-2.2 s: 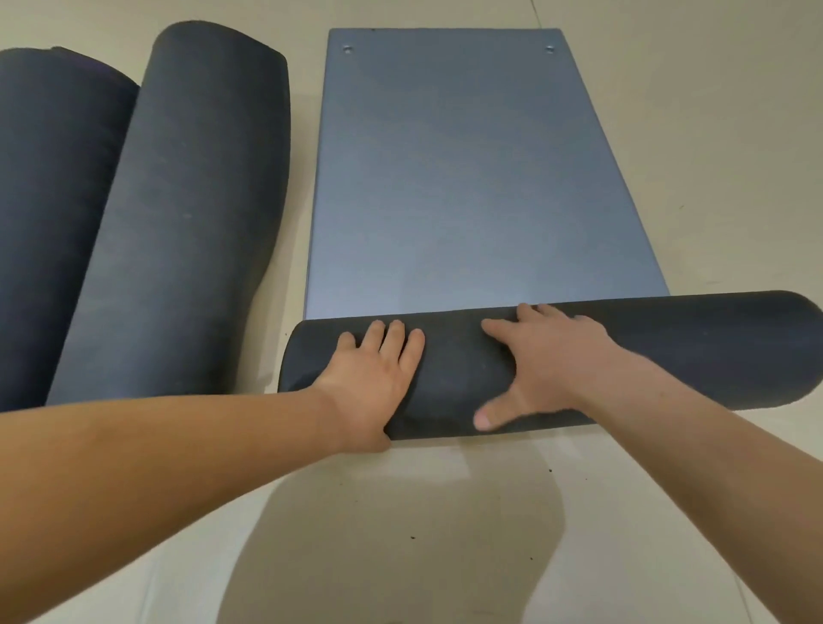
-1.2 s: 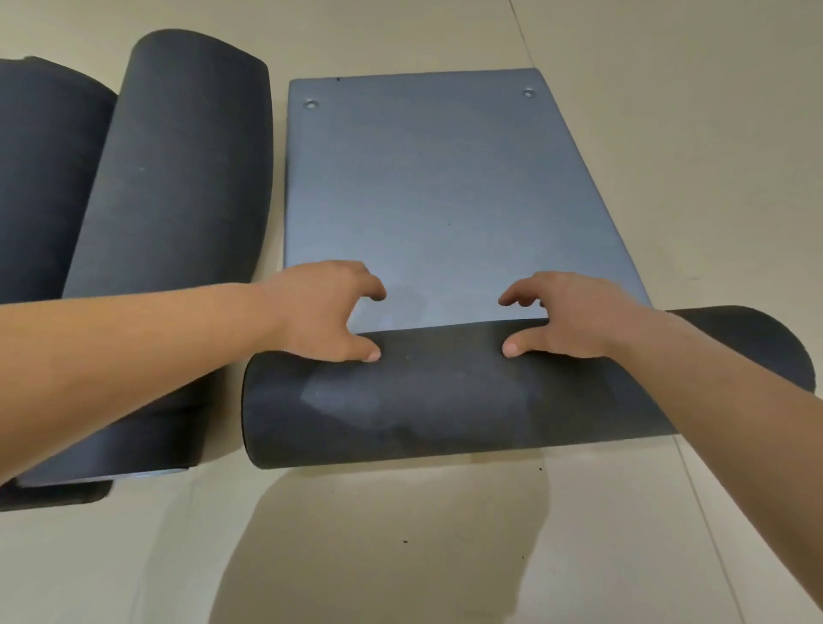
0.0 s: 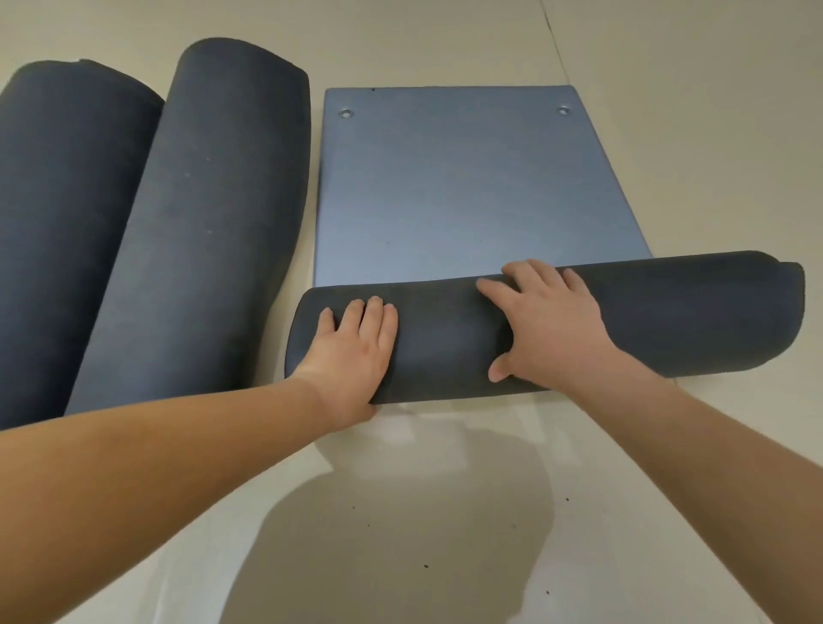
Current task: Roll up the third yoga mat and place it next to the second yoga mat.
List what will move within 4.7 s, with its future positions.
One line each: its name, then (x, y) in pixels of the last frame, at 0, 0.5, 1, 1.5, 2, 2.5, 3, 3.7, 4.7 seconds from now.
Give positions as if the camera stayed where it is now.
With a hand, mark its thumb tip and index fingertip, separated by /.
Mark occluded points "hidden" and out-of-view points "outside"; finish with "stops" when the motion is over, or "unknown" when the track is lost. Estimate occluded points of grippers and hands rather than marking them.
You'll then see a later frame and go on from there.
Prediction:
black and blue yoga mat: (534, 322) (542, 357) (534, 333) (531, 292) (552, 370) (571, 384) (556, 340) (541, 295) (528, 301)
left hand: (384, 404)/(389, 305) (423, 457)/(414, 384) (399, 344)/(393, 280) (397, 403)/(381, 289) (421, 463)/(413, 381) (404, 383)/(402, 315) (407, 451)/(421, 323) (378, 346)/(383, 261) (439, 429)/(434, 393)
right hand: (481, 377)/(475, 280) (549, 432)/(506, 319) (469, 356)/(486, 288) (479, 387)/(456, 254) (552, 445)/(487, 329) (497, 475)/(480, 330) (463, 351)/(462, 261) (464, 373)/(466, 251) (490, 317)/(549, 249)

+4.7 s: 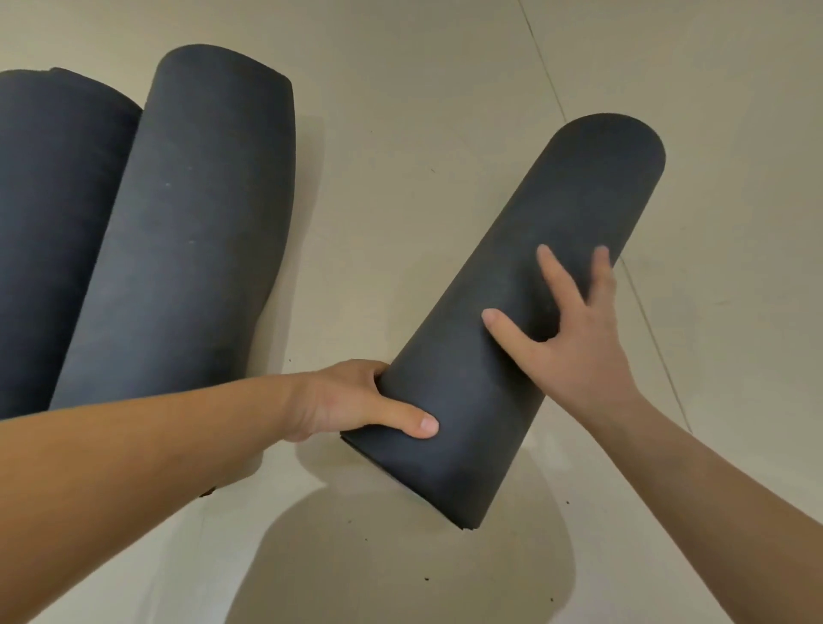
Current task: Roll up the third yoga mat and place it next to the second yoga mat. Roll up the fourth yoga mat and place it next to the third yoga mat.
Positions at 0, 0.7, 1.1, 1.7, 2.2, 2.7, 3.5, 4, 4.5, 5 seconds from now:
black and blue yoga mat: (521, 302) (402, 268) (389, 266) (340, 261) (328, 262) (347, 255) stops
left hand: (436, 437)/(429, 399) (357, 437)/(333, 370) (339, 401)/(318, 315) (298, 369)/(253, 330) (283, 336)/(229, 339) (252, 291)/(233, 285) unknown
right hand: (484, 320)/(540, 249) (367, 296)/(430, 230) (367, 296)/(423, 251) (287, 321)/(329, 245) (307, 283)/(334, 242) (360, 311)/(381, 286) unknown

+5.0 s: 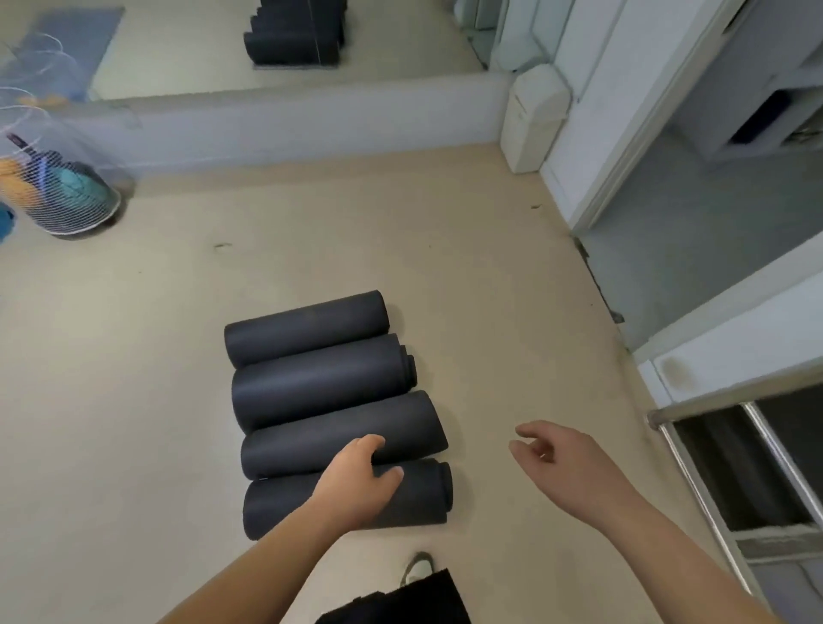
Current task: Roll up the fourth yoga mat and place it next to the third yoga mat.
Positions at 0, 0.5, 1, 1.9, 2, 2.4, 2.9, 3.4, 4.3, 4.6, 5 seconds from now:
slim rolled black yoga mat: (306, 327) (306, 327) (306, 327) (324, 318) (325, 316) (324, 312) (331, 279) (360, 243) (390, 252) (392, 254) (397, 256)
left hand: (399, 464)/(381, 430) (472, 292)/(445, 293) (406, 208)/(385, 227) (340, 295)/(319, 315) (340, 292)/(319, 310) (340, 303)/(336, 327) (347, 286)/(334, 298) (373, 263)/(351, 250) (361, 269)/(352, 265) (365, 271)/(351, 263) (380, 276)/(358, 266)
right hand: (512, 442)/(512, 430) (554, 254)/(551, 256) (459, 167)/(451, 168) (360, 271)/(353, 274) (359, 285)/(347, 286) (363, 297)/(336, 286) (373, 282)/(359, 274) (364, 244)/(361, 242) (377, 249)/(372, 248) (376, 251)/(376, 246) (398, 253)/(368, 250)

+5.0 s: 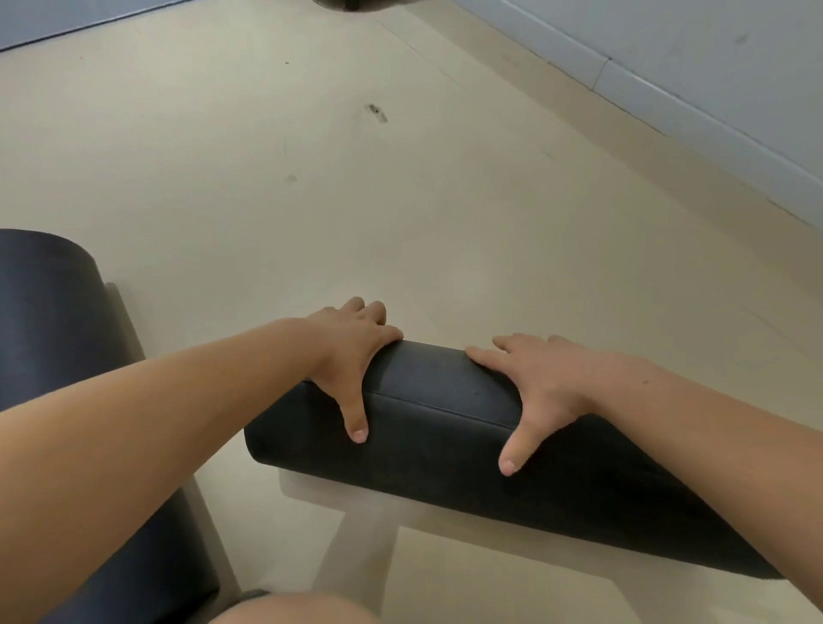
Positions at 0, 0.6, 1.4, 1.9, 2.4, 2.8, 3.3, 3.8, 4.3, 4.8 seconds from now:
slim rolled black yoga mat: (514, 450) (630, 368) (683, 408) outside outside outside outside outside outside outside
left hand: (368, 439)/(401, 344) (474, 381)/(510, 290) (480, 384)/(454, 289) (700, 400)/(705, 292) outside outside outside outside outside outside
right hand: (500, 465)/(467, 344) (604, 421)/(593, 320) (591, 446)/(585, 313) outside outside outside outside outside outside outside

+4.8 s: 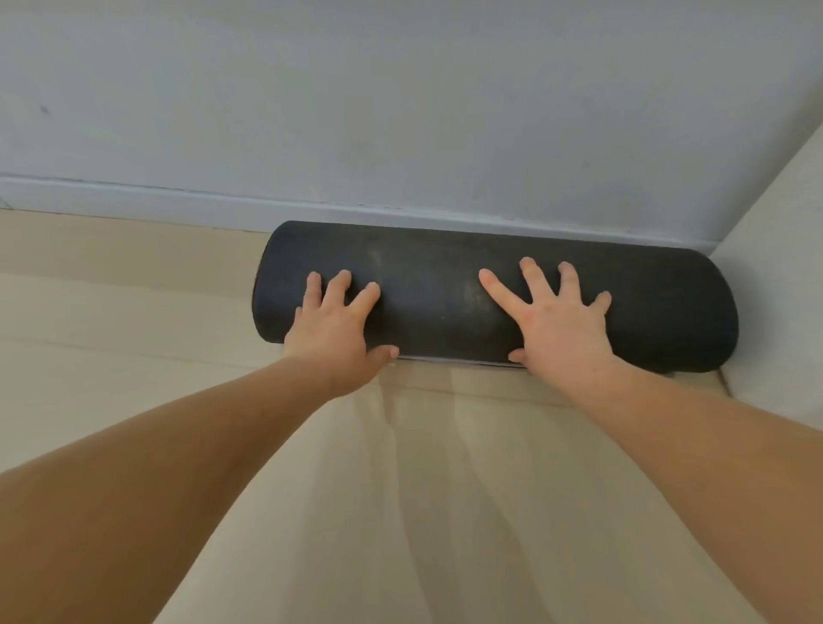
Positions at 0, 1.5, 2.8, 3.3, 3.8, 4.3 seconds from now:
slim rolled black yoga mat: (492, 299) (500, 277) hidden hidden hidden hidden
left hand: (395, 340)/(375, 281) (267, 467)/(232, 391) unknown
right hand: (507, 350)/(489, 262) (407, 306)/(390, 256) unknown

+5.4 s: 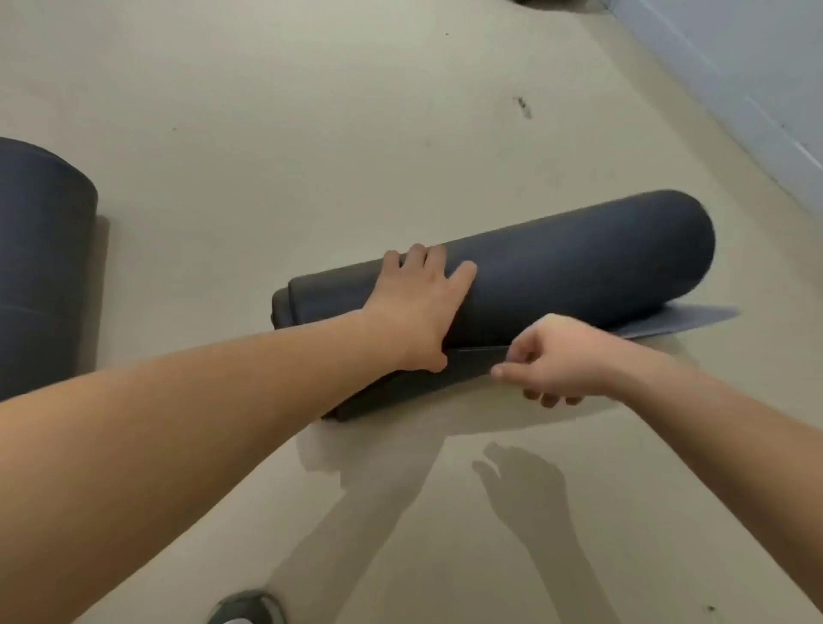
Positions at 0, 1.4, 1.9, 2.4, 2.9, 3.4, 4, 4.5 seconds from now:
thick rolled dark navy yoga mat: (502, 289) (541, 399) (524, 404) (555, 420) (568, 437) (615, 467) (689, 490) outside
left hand: (443, 354)/(464, 262) (409, 369)/(346, 313) (393, 347)/(351, 319) (434, 360)/(395, 325) (432, 398)/(410, 326) (476, 402)/(468, 363) (481, 463)/(544, 340) (620, 447)/(701, 358)
right hand: (489, 364)/(512, 365) (449, 436)/(440, 305) (420, 447)/(411, 300) (455, 458)/(439, 306) (464, 459)/(441, 312) (513, 482)/(472, 326) (621, 532)/(587, 364) (745, 551)/(759, 400)

